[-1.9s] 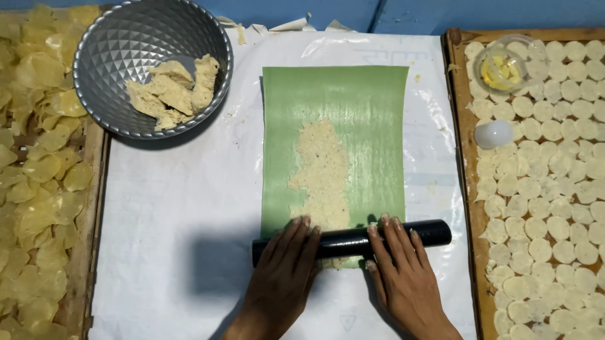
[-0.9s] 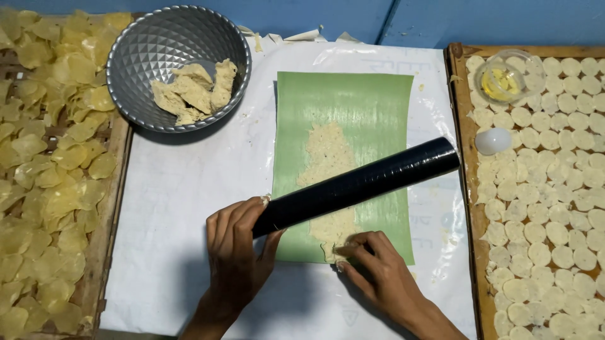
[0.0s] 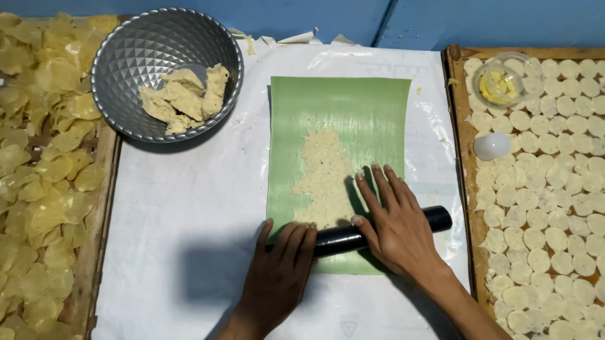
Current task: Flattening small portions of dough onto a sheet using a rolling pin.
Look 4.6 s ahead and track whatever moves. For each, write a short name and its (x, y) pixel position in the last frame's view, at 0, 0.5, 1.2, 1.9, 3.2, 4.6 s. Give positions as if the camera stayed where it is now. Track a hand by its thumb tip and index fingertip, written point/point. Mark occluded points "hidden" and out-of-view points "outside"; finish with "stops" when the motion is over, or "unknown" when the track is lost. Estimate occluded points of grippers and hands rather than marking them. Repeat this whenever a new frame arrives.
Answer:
black rolling pin: (357, 237) (351, 191) (364, 251) (368, 287) (370, 260) (394, 303)
left hand: (314, 256)/(312, 225) (320, 166)/(293, 126) (330, 291)/(316, 253) (300, 288)/(307, 267) (327, 320)/(308, 274) (323, 337)/(298, 314)
right hand: (354, 218)/(360, 175) (350, 130)/(359, 97) (374, 266)/(388, 227) (394, 299)/(389, 273) (372, 306)/(380, 268) (435, 325)/(420, 321)

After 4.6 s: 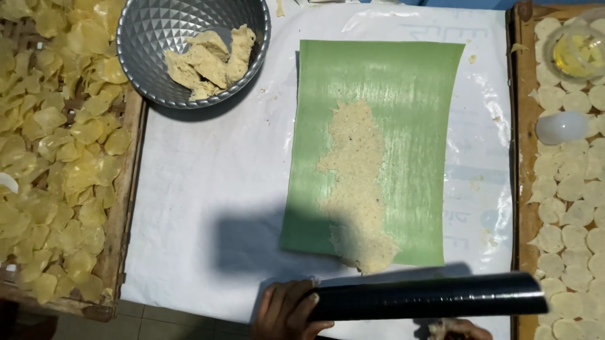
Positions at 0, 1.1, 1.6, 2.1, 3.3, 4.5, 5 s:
black rolling pin: (416, 298) (221, 165) (225, 168) (249, 183) (372, 214) (369, 232) (350, 227)
small scrap of dough: (439, 330) (386, 266) (367, 262) (387, 278) hidden hidden hidden
left hand: (335, 320)/(311, 294) (310, 253)/(293, 246) (316, 255)/(298, 248) (326, 270)/(307, 252) (330, 274)/(306, 237) (347, 277)/(327, 239) (306, 254)/(304, 218)
right hand: (460, 324)/(443, 317) (402, 269)/(388, 259) (373, 262)/(364, 268) (384, 289)/(384, 282) (363, 278)/(352, 246) (377, 251)/(374, 208) (409, 222)/(405, 186)

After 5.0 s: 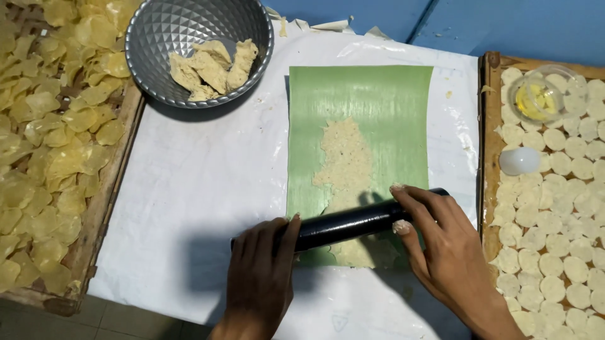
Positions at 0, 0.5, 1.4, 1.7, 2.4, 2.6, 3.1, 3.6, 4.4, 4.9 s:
black rolling pin: (342, 226) (361, 228) (370, 273) (367, 287) (362, 240) (351, 210) (342, 185) (370, 247) (352, 193) (331, 149)
green sheet: (358, 165) (358, 165) (358, 165) (358, 165) (358, 165) (358, 165) (358, 165) (358, 165) (365, 200) (363, 186)
flattened strip of dough: (348, 187) (348, 187) (348, 187) (348, 187) (348, 187) (348, 187) (348, 187) (348, 187) (349, 232) (346, 210)
left hand: (297, 253)/(298, 216) (333, 252)/(317, 208) (329, 314)/(323, 300) (320, 298)/(321, 274) (332, 254)/(303, 210) (316, 190)/(284, 153) (312, 212)/(304, 180) (322, 272)/(325, 244) (315, 221)/(302, 188) (295, 181)/(282, 150)
right hand: (397, 221)/(395, 188) (366, 208)/(373, 168) (381, 322)/(387, 285) (379, 309)/(390, 282) (369, 241)/(374, 199) (348, 181)/(352, 141) (343, 88)/(346, 55) (367, 213)/(366, 166) (380, 111)/(371, 85) (250, 48)/(242, 27)

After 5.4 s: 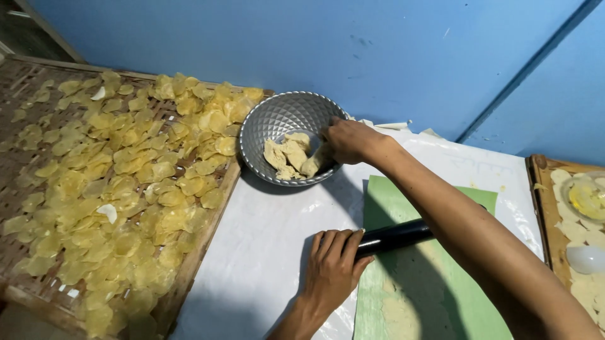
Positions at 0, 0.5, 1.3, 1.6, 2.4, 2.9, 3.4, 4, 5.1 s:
black rolling pin: (406, 234) (410, 234) (412, 235) (412, 236) (421, 248) (436, 271) (454, 300) (459, 300) (418, 248)
green sheet: (430, 276) (430, 276) (430, 276) (430, 276) (430, 276) (448, 295) (438, 311) stops
flattened strip of dough: (414, 297) (414, 297) (414, 297) (414, 297) (414, 297) (436, 323) (432, 334) stops
small lump of dough: hidden hidden hidden (358, 131) (388, 208) (402, 243) (386, 236) (391, 256) hidden
left hand: (370, 259)/(361, 233) (372, 259)/(362, 234) (374, 260)/(364, 234) (375, 262)/(366, 236) (385, 273)/(375, 247) (392, 291)/(385, 260) (403, 313)/(398, 280) (404, 314)/(398, 280) (373, 263)/(367, 231)
right hand: (330, 152)/(332, 146) (327, 163)/(320, 151) (336, 148)/(322, 142) (350, 137)/(354, 119) (401, 211)/(389, 192) (406, 204)/(387, 190) (396, 247)/(400, 227) (407, 265)/(395, 243) (414, 227)/(409, 214)

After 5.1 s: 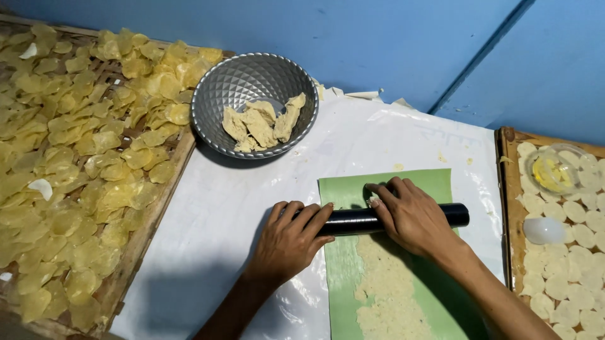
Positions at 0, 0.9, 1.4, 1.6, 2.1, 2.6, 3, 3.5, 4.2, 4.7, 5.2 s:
black rolling pin: (378, 220) (390, 239) (379, 229) (379, 230) (376, 223) (371, 238) (371, 228) (376, 242) (379, 221) (378, 227) (378, 206)
left hand: (333, 236)/(328, 203) (330, 255)/(329, 223) (331, 243)/(332, 214) (326, 251)/(327, 218) (331, 237)/(326, 204) (326, 255)/(331, 227) (330, 226)/(306, 224) (344, 255)/(317, 233) (330, 205)/(313, 168) (332, 252)/(325, 220) (335, 203)/(316, 173)
right hand: (375, 199)/(372, 186) (379, 200)/(371, 173) (376, 215)/(367, 189) (375, 220)/(371, 185) (376, 206)/(373, 174) (376, 227)/(375, 190) (368, 195)/(376, 168) (377, 222)/(380, 188) (376, 188)/(386, 153) (378, 201)/(389, 168) (358, 180)/(362, 154)

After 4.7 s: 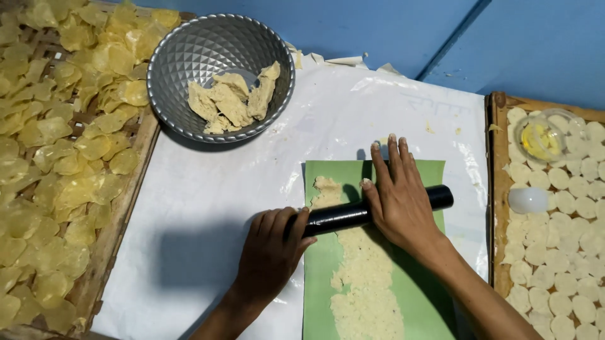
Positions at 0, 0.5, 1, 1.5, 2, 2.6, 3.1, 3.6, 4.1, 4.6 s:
black rolling pin: (364, 212) (364, 190) (360, 183) (360, 193) (354, 182) (342, 172) (325, 156) (354, 198) (329, 171) (307, 163)
left hand: (315, 240)/(306, 208) (317, 188)/(296, 156) (318, 205)/(308, 175) (303, 207)/(290, 192) (325, 225)/(313, 193) (311, 196)/(288, 164) (301, 203)/(279, 187) (319, 246)/(304, 215) (301, 206)/(266, 175) (297, 203)/(274, 183)
right hand: (364, 185)/(376, 147) (343, 161)/(347, 130) (336, 147)/(338, 135) (339, 176)/(337, 170) (343, 175)/(339, 155) (319, 145)/(318, 111) (318, 80)/(325, 60) (346, 183)/(346, 163) (304, 140)/(305, 104) (331, 85)/(333, 64)

